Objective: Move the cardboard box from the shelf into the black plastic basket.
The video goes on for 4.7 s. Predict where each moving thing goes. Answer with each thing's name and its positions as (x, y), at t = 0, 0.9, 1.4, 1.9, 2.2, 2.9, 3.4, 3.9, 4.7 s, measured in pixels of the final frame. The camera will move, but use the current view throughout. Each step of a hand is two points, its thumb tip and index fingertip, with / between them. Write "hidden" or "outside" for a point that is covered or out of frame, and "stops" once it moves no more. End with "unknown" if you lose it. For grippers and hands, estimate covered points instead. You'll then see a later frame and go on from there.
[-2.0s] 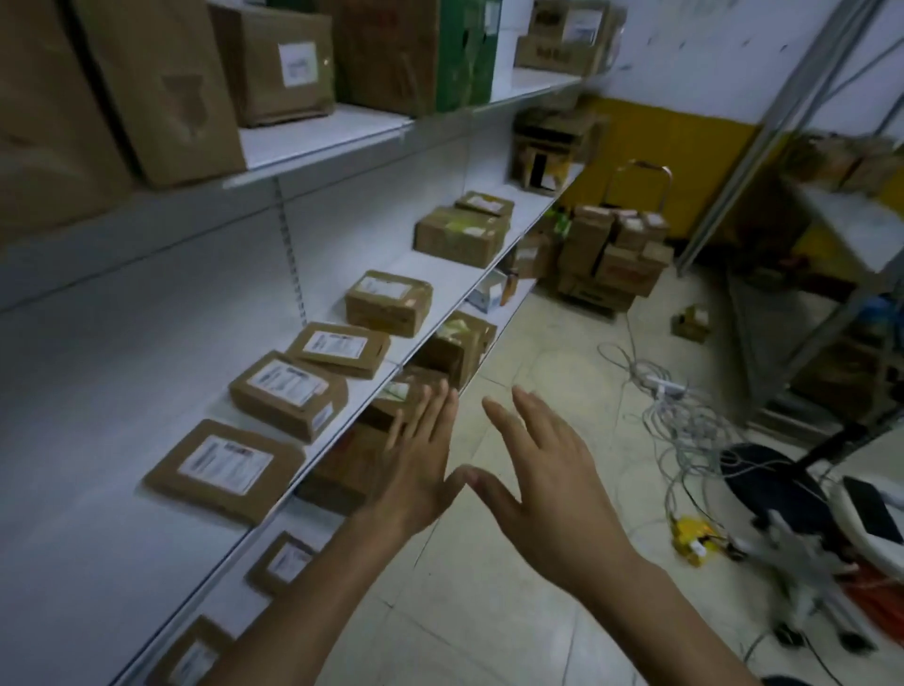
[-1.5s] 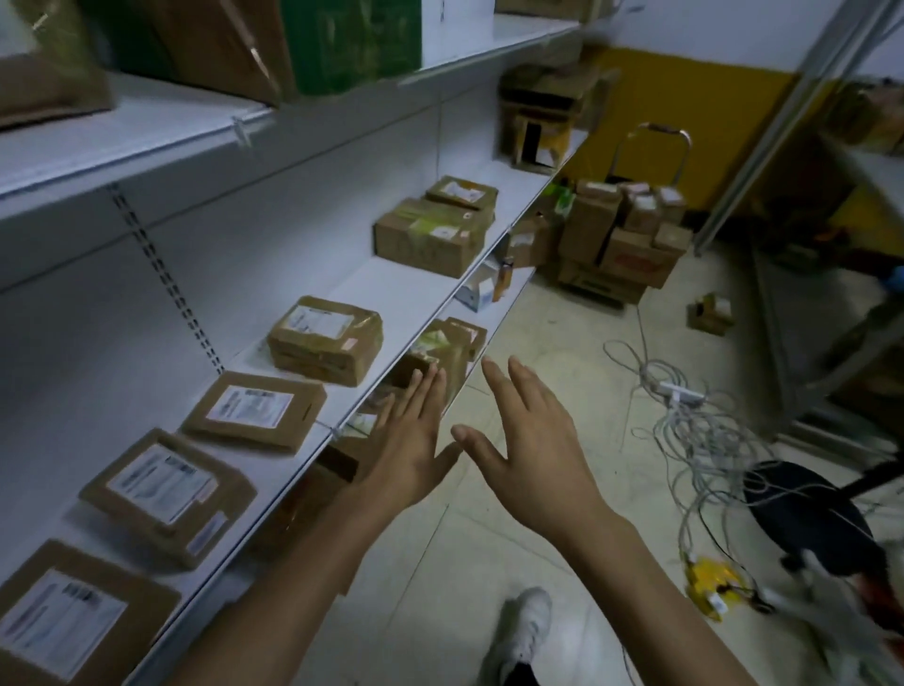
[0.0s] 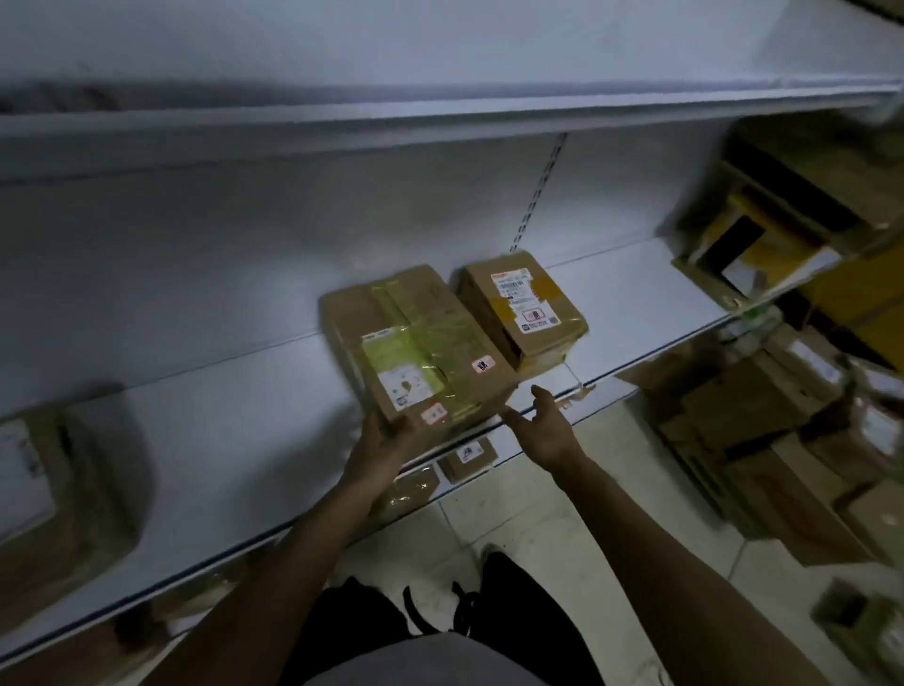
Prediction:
cardboard box with yellow-green tape: (417, 354) (448, 417) (445, 453) (328, 495) (429, 490) (446, 544) (415, 638) outside hidden
left hand: (419, 416)/(403, 402) (472, 508)/(445, 502) (492, 585)/(419, 544) outside/(360, 596) (381, 662)/outside (449, 662)/(374, 609) outside unknown
right hand: (499, 399)/(532, 382) (533, 433)/(511, 437) (562, 456)/(528, 440) (554, 450)/(452, 440) (503, 506)/(462, 378) (459, 458)/(377, 374) (462, 540)/(400, 481) outside unknown

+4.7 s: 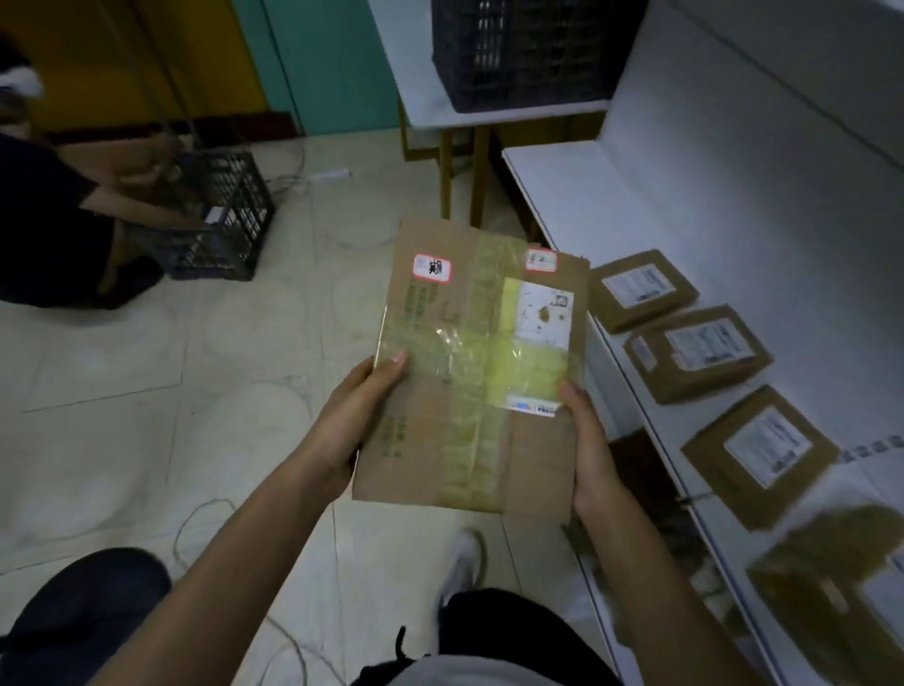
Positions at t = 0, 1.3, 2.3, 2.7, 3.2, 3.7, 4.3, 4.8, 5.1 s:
cardboard box with yellow-green tape: (476, 371) outside outside outside outside outside outside outside outside
left hand: (409, 359)/(422, 365) outside outside outside outside outside outside outside outside
right hand: (554, 387)/(524, 390) outside outside outside outside outside outside outside outside

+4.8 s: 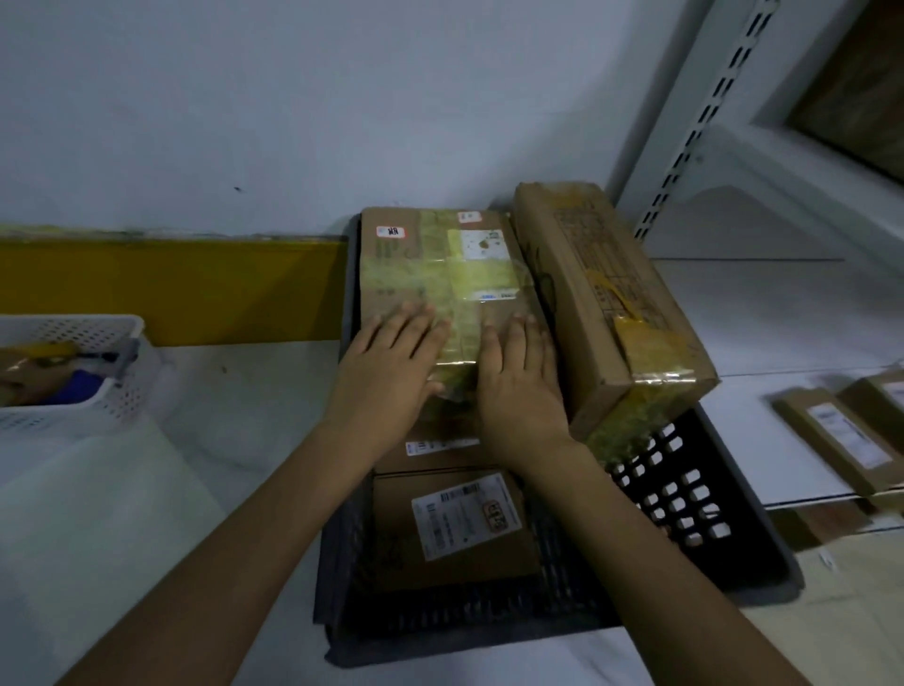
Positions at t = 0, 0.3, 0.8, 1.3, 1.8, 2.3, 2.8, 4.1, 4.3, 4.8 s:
cardboard box with yellow-green tape: (445, 290) (482, 305) stops
left hand: (430, 393)/(433, 329) (579, 462)/(581, 383) outside outside outside outside outside outside outside outside
right hand: (478, 387)/(500, 329) (619, 410)/(603, 357) outside outside outside outside outside outside outside outside

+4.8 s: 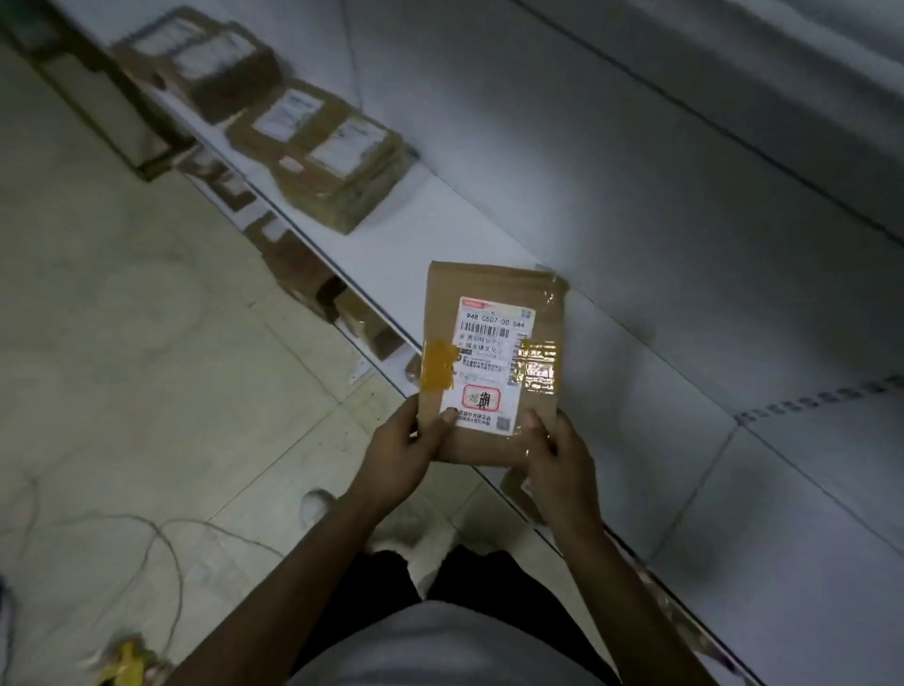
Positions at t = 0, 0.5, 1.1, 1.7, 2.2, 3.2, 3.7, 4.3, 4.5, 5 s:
cardboard box with orange tape and white label: (490, 364) (91, 182) outside outside outside outside outside outside outside outside
left hand: (452, 408)/(451, 391) outside outside outside outside outside outside outside outside outside
right hand: (528, 414)/(523, 410) (140, 239)/(137, 238) outside outside outside outside outside outside outside outside

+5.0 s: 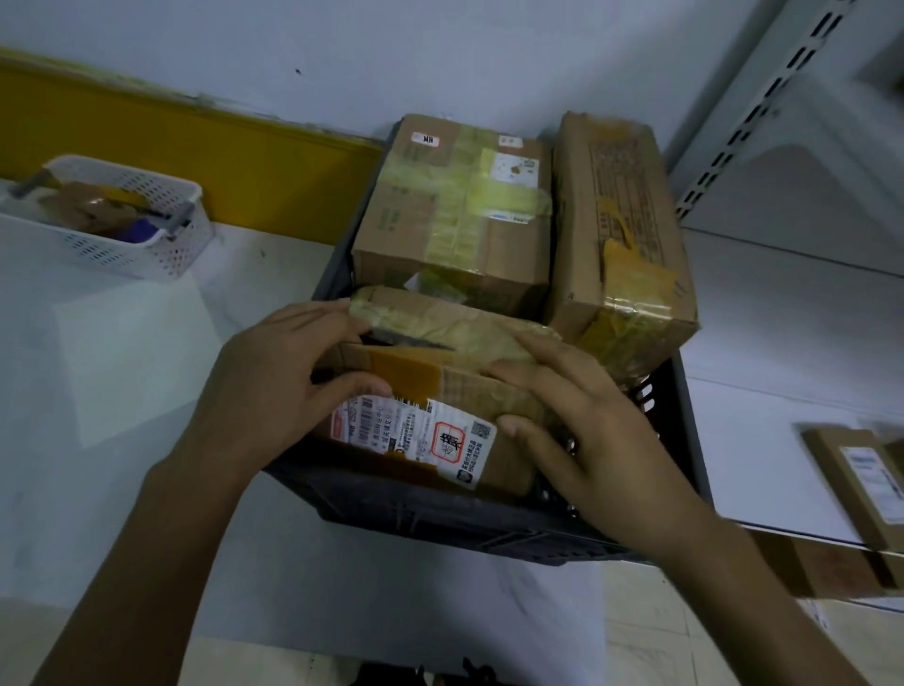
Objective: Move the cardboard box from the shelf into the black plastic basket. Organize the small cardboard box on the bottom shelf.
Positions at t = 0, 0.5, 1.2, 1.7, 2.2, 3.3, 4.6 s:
cardboard box with orange tape and white label: (438, 389) (431, 400) (423, 422) (434, 384) (427, 380) hidden hidden
left hand: (399, 375)/(368, 333) (394, 443)/(361, 396) (402, 352)/(383, 353) (405, 423)/(424, 363) (408, 426)/(409, 388) outside outside
right hand: (507, 419)/(489, 363) (501, 474)/(485, 423) (505, 402)/(476, 357) (470, 416)/(454, 363) (459, 435)/(453, 376) outside outside/(758, 651)

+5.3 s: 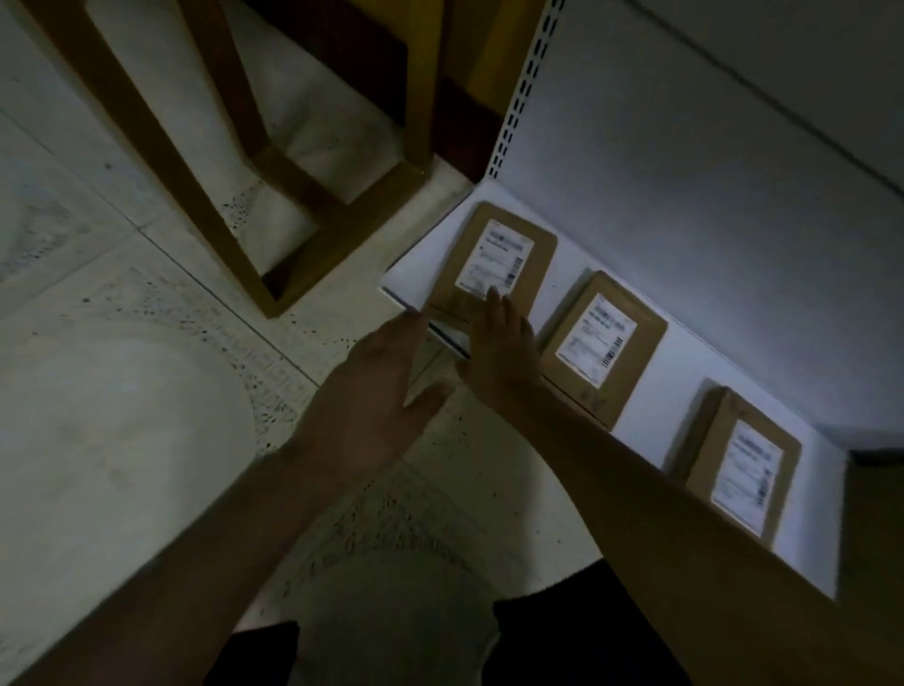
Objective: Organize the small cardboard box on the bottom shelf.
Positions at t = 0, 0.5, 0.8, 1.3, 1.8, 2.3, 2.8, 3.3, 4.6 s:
small flat box with white label and red sticker: (493, 266) (445, 253) (363, 121) (342, 111) (440, 175) (426, 136) (351, 116) (376, 228) (492, 280)
left hand: (449, 374)/(422, 295) (403, 249)/(367, 224) (345, 226)/(339, 180) (321, 249)/(304, 200) (413, 330)/(418, 251) (363, 263)/(335, 154) (342, 259)/(247, 133) (327, 231)/(342, 243) (535, 394)/(539, 342)
right hand: (459, 360)/(474, 291) (440, 294)/(437, 265) (379, 274)/(393, 190) (470, 202)/(441, 208) (499, 187)/(421, 169) (476, 210)/(488, 196) (422, 232)/(433, 152) (416, 235)/(452, 211) (602, 369)/(631, 357)

